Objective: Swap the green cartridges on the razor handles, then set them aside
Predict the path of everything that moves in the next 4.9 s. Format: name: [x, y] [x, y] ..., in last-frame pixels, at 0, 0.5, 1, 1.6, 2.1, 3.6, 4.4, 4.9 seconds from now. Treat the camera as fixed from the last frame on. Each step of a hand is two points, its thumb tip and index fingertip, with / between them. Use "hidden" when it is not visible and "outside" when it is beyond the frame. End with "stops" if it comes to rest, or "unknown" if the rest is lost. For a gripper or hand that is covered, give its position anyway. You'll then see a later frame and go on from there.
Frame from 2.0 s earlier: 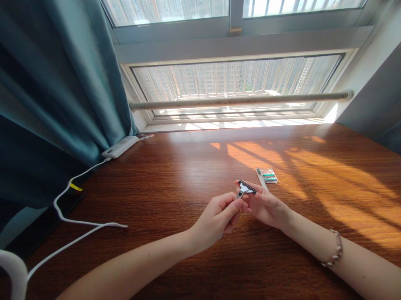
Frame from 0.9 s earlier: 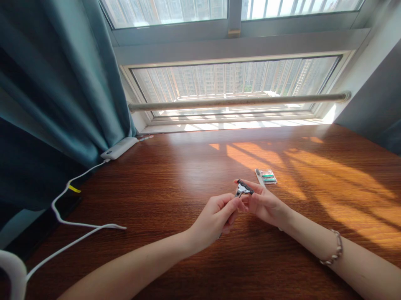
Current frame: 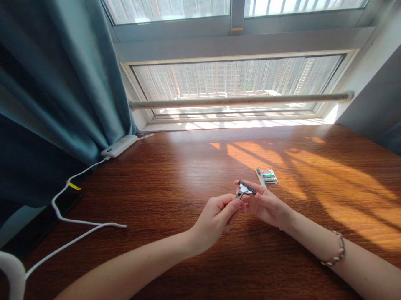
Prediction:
razor with green cartridge: [240, 195] [240, 195] [240, 195] [242, 197] [242, 200] stops
left hand: [241, 200]/[240, 216] [241, 200]/[242, 215] [241, 200]/[243, 214] [242, 202]/[242, 217] [244, 205]/[242, 224] [245, 212]/[246, 228] [243, 208]/[242, 226] [243, 206]/[239, 226]
right hand: [256, 195]/[236, 182] [254, 196]/[235, 182] [251, 196]/[236, 182] [255, 198]/[237, 183] [258, 210]/[242, 186] [258, 211]/[239, 188] [254, 208]/[239, 187] [254, 208]/[238, 188]

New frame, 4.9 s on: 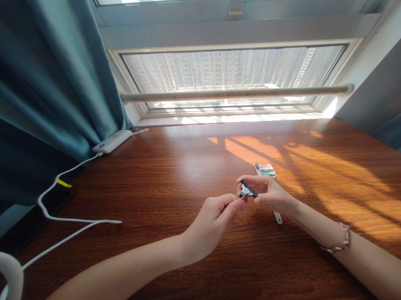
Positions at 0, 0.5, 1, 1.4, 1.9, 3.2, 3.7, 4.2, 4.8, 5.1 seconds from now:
left hand: [242, 201]/[237, 221] [243, 206]/[240, 222] [245, 208]/[249, 220] [245, 205]/[246, 224] [247, 209]/[247, 226] [244, 201]/[247, 219] [243, 197]/[244, 213] [247, 204]/[246, 211] stops

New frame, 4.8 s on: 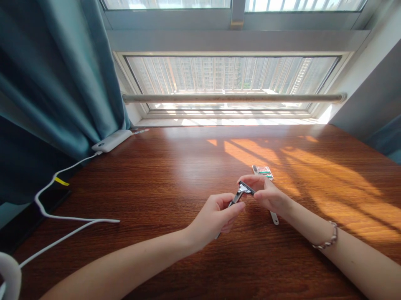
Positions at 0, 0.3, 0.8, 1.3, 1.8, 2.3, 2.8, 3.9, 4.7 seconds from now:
razor with green cartridge: [236, 199] [235, 199] [228, 193] [220, 186] [239, 184] [252, 185] [253, 187] [264, 202] [266, 201]
clear pack of green cartridges: [264, 172] [264, 172] [264, 172] [264, 172] [265, 172] [311, 171] [345, 173] [349, 174] [349, 174]
white toothbrush: [273, 214] [273, 214] [273, 214] [273, 214] [273, 214] [273, 214] [273, 214] [317, 185] [352, 185]
left hand: [246, 204]/[241, 213] [246, 206]/[242, 211] [236, 193]/[234, 195] [231, 187]/[225, 191] [252, 188]/[249, 192] [265, 184]/[263, 185] [266, 187]/[265, 188] [280, 197]/[277, 198] [279, 196]/[277, 199]
right hand: [253, 197]/[242, 180] [253, 196]/[242, 181] [242, 190]/[233, 182] [241, 189]/[249, 198] [267, 181]/[267, 158] [311, 176]/[309, 157] [353, 178]/[347, 159] [319, 190]/[318, 193] [317, 205]/[315, 203]

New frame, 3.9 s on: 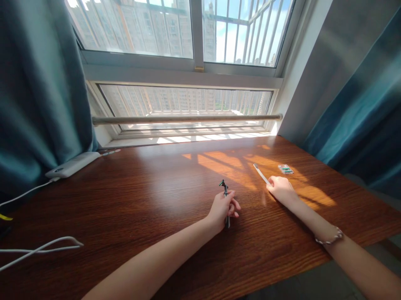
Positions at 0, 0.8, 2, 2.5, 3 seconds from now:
razor with green cartridge: [226, 198] [228, 197] [277, 176] [280, 176] [279, 173]
white toothbrush: [266, 180] [285, 176] stops
left hand: [236, 191]/[237, 194] [236, 191]/[236, 194] [247, 202]/[248, 216] [250, 205]/[245, 228] [252, 206]/[246, 229]
right hand: [269, 184]/[269, 187] [263, 194]/[264, 193] [283, 184]/[282, 185] [285, 183]/[285, 183] [284, 181]/[286, 182]

